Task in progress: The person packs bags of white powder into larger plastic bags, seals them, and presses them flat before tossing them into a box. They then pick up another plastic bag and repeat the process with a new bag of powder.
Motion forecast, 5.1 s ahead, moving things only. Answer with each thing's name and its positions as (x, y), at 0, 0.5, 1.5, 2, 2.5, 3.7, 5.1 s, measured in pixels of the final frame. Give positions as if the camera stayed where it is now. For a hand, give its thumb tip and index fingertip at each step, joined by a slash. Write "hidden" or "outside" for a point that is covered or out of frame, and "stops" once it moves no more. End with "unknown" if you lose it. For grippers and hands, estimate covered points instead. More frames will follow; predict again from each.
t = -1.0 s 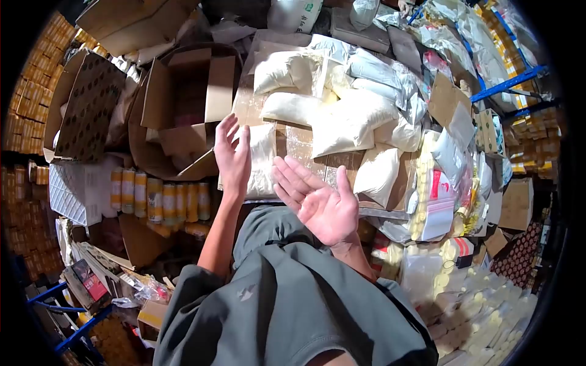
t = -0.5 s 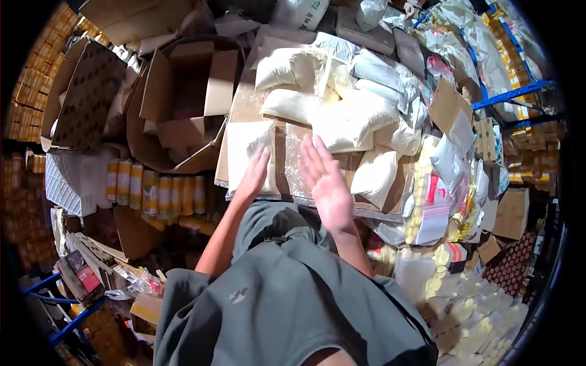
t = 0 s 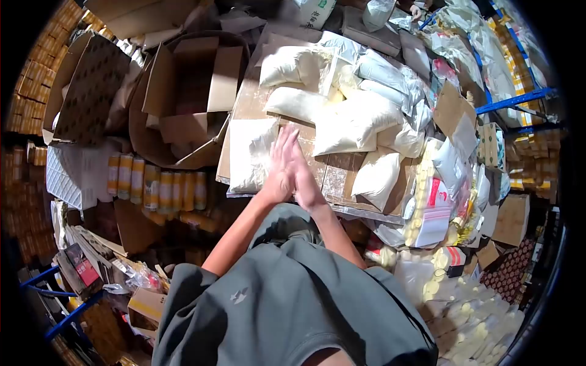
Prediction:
left hand: (301, 159)/(296, 132) (280, 170)/(292, 168) (273, 171)/(263, 146) (294, 175)/(296, 155) (369, 227)/(380, 199) (306, 195)/(308, 176) (303, 178)/(315, 169)
right hand: (289, 152)/(293, 131) (287, 173)/(304, 131) (283, 202)/(274, 186) (269, 195)/(261, 172) (295, 160)/(297, 156) (273, 211)/(260, 197) (329, 141)/(322, 150)

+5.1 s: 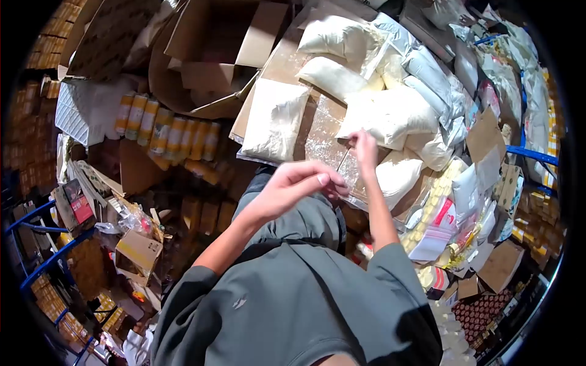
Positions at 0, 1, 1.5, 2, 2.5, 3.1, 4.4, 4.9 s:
clear zip bag of white powder: (274, 120) (274, 120) (274, 120) (274, 115) (274, 114) (263, 68) hidden hidden
left hand: (326, 179)/(341, 171) (246, 173)/(248, 174) (237, 161)/(236, 160) (240, 151)/(243, 156) (242, 151)/(242, 160) (230, 71)/(221, 82) unknown
right hand: (359, 132)/(349, 139) (310, 195)/(316, 189) (294, 171)/(294, 170) (292, 166)/(290, 168) (293, 167)/(289, 168) (309, 91)/(311, 96) unknown

